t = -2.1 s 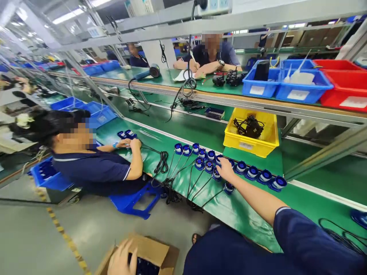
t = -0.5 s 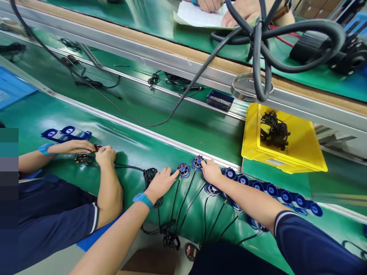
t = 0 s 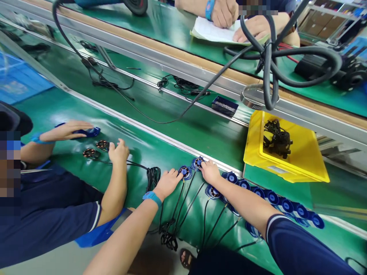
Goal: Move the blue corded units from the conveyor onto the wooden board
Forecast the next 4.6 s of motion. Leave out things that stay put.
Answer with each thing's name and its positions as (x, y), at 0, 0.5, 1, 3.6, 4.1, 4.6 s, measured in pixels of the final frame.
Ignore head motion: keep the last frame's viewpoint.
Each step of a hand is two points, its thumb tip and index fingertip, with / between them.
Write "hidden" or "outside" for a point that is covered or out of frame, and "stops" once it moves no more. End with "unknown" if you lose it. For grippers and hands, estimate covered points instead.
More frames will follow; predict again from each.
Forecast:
pair of blue corded units: (183, 173) (159, 185) (105, 268) hidden hidden hidden
pair of blue corded units: (199, 164) (193, 166) (173, 213) hidden hidden hidden
left hand: (177, 179)/(180, 177) (151, 195)/(152, 192) outside/(105, 273) unknown
right hand: (200, 169)/(201, 167) (196, 171)/(198, 171) (185, 228)/(181, 228) unknown

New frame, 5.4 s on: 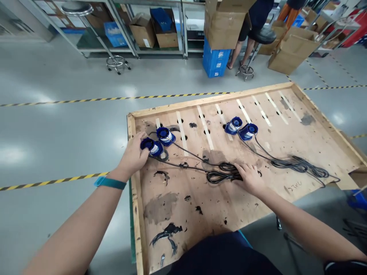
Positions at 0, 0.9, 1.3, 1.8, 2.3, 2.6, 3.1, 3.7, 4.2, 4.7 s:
pair of blue corded units: (158, 142) (161, 141) (163, 140) (162, 141) (152, 138) (148, 137) stops
pair of blue corded units: (241, 129) (241, 129) (241, 129) (241, 129) (241, 129) (241, 129) (243, 131) (250, 132) (251, 133) (219, 146)
right hand: (233, 181)/(233, 167) (181, 93)/(186, 89) (158, 116)/(153, 109) (164, 130)/(161, 118) (163, 146)/(164, 123) (278, 171)/(279, 157) (293, 160)/(288, 156) (283, 171)/(285, 165) (300, 169)/(299, 167) (314, 143)/(301, 145)

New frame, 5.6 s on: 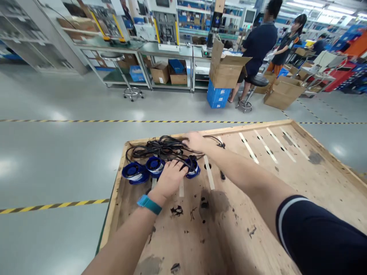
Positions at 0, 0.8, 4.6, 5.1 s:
left hand: (184, 172)/(188, 170) (182, 166)/(182, 158) unknown
right hand: (183, 143)/(183, 142) (186, 170)/(189, 154) outside outside

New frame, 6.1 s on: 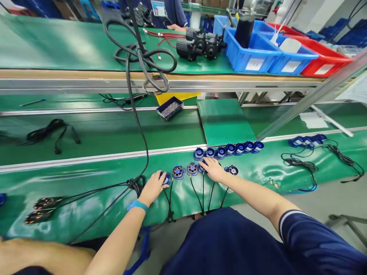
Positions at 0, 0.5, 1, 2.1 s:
pair of blue corded units: (173, 175) (173, 175) (178, 179) outside
pair of blue corded units: (197, 169) (197, 169) (195, 170) (187, 192)
left hand: (167, 184)/(165, 174) (172, 184)/(178, 176) (178, 183)/(178, 183) outside
right hand: (208, 173)/(199, 163) (200, 174)/(197, 171) (199, 172)/(197, 171) (193, 193)/(193, 189)

